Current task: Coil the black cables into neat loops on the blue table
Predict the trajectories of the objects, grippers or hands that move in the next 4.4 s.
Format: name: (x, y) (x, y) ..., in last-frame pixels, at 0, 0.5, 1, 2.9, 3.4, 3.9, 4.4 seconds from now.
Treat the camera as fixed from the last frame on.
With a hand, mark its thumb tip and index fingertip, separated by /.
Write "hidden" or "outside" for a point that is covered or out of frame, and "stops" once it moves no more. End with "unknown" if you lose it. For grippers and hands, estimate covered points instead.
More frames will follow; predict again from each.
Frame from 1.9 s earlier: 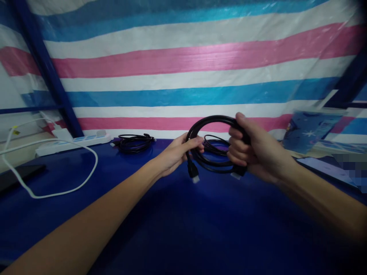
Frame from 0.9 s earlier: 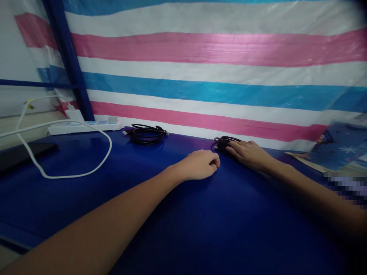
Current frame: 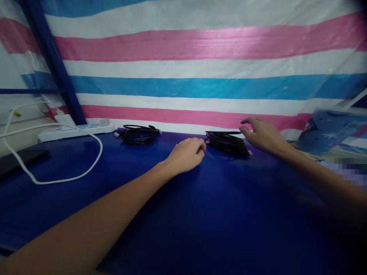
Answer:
left hand: (201, 150)/(204, 152) (237, 131)/(230, 143) (217, 137)/(216, 134) (177, 141)/(184, 138) (167, 136)/(174, 133) (153, 138)/(147, 140) (139, 115)/(136, 118)
right hand: (239, 128)/(238, 125) (243, 139)/(236, 144) (239, 142)/(239, 134) unknown

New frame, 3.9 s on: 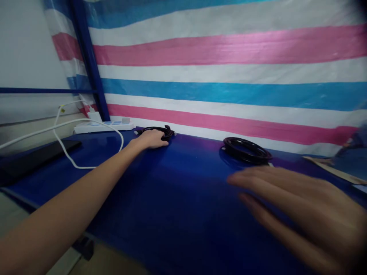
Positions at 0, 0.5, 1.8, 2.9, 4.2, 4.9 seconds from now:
black HDMI cable: (156, 134) (155, 126) (210, 151) (217, 152) (226, 151) (226, 169)
left hand: (169, 139)/(164, 140) (160, 117)/(156, 119) (190, 143)/(181, 150) (245, 179)/(225, 182) (215, 146)/(223, 123) (235, 144)/(236, 142)
right hand: (242, 197)/(224, 187) (220, 174)/(215, 177) (248, 170)/(260, 132) (265, 181)/(244, 163) (245, 149)/(243, 140) (254, 145)/(239, 147)

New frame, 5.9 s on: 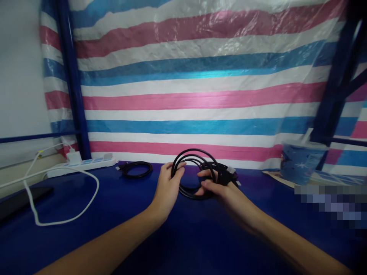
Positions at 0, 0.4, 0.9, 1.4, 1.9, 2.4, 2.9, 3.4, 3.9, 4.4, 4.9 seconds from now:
black HDMI cable: (195, 174) (195, 180) (194, 184) (211, 176) (207, 189) (205, 192) (228, 167) (205, 205) (203, 203) (200, 196) (206, 196)
left hand: (184, 168)/(185, 164) (192, 173)/(195, 179) (186, 162)/(190, 180) (183, 160)/(184, 160) (205, 181)/(205, 189) (204, 179)/(202, 184) (196, 172)/(205, 181) (227, 246)/(188, 238) (212, 257)/(185, 243) (200, 200)/(191, 201) (199, 184)/(186, 195)
right hand: (203, 179)/(199, 175) (205, 188)/(197, 174) (204, 177)/(203, 179) (222, 162)/(218, 160) (214, 183)/(208, 156) (211, 175)/(209, 178) (229, 157)/(226, 157) (209, 197)/(193, 181) (203, 201)/(199, 202) (201, 193)/(198, 192) (206, 204)/(201, 206)

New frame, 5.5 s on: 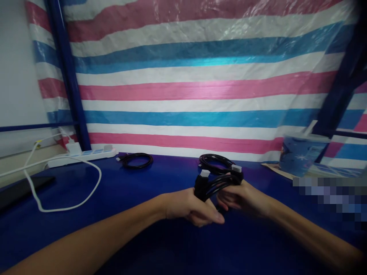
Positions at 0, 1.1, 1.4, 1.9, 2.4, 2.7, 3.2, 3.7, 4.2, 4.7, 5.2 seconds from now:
black HDMI cable: (217, 188) (207, 181) (212, 182) (220, 163) (222, 161) (221, 161) (224, 161) (219, 158) stops
black HDMI cable: (137, 160) (137, 160) (137, 160) (137, 160) (137, 160) (137, 160) (137, 160) (135, 158) (178, 165) (200, 188) (212, 197)
left hand: (225, 221)/(192, 214) (208, 179)/(188, 185) (207, 196)/(198, 198) (204, 158)/(212, 159) (219, 164)/(222, 159) (209, 162)/(213, 156) (207, 154)/(206, 152) (148, 161)/(144, 161) (185, 171)/(180, 172) (189, 171)/(187, 170) (192, 171)/(186, 181)
right hand: (215, 190)/(234, 200) (206, 176)/(227, 186) (212, 186)/(226, 193) (234, 161)/(221, 158) (237, 159)/(228, 151) (227, 160)/(221, 156) (242, 155)/(234, 155) (223, 182)/(211, 173) (216, 185)/(208, 170) (219, 179)/(233, 191) (227, 171)/(225, 181)

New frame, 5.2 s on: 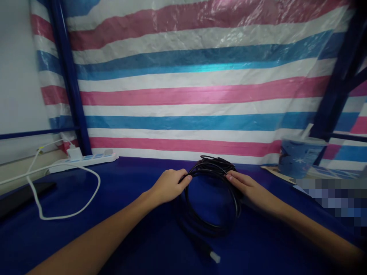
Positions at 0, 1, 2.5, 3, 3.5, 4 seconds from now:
black HDMI cable: (211, 202) (211, 213) (220, 215) (217, 207) (211, 206) (211, 209)
left hand: (191, 176)/(185, 185) (193, 180)/(185, 188) (196, 177)/(196, 177) (198, 190)/(196, 179) (186, 187)/(186, 181) (187, 180)/(190, 183)
right hand: (225, 175)/(224, 185) (222, 184)/(219, 190) (228, 175)/(222, 172) (230, 171)/(227, 169) (228, 177)/(224, 174) (225, 181)/(222, 176)

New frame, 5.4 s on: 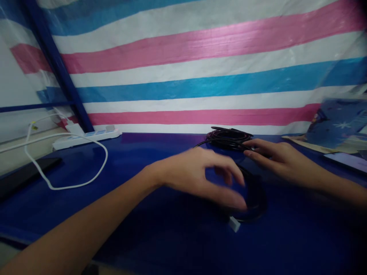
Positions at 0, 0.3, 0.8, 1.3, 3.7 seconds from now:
black HDMI cable: (240, 187) (231, 184) (231, 182) (241, 166) (237, 154)
left hand: (239, 207)/(242, 188) (241, 213)/(238, 211) (222, 161)/(228, 161) (221, 152)/(217, 157) (232, 141)/(225, 137)
right hand: (244, 153)/(237, 147) (243, 153)/(236, 148) (249, 150)/(242, 143) (274, 125)/(266, 127) (236, 157)/(244, 182)

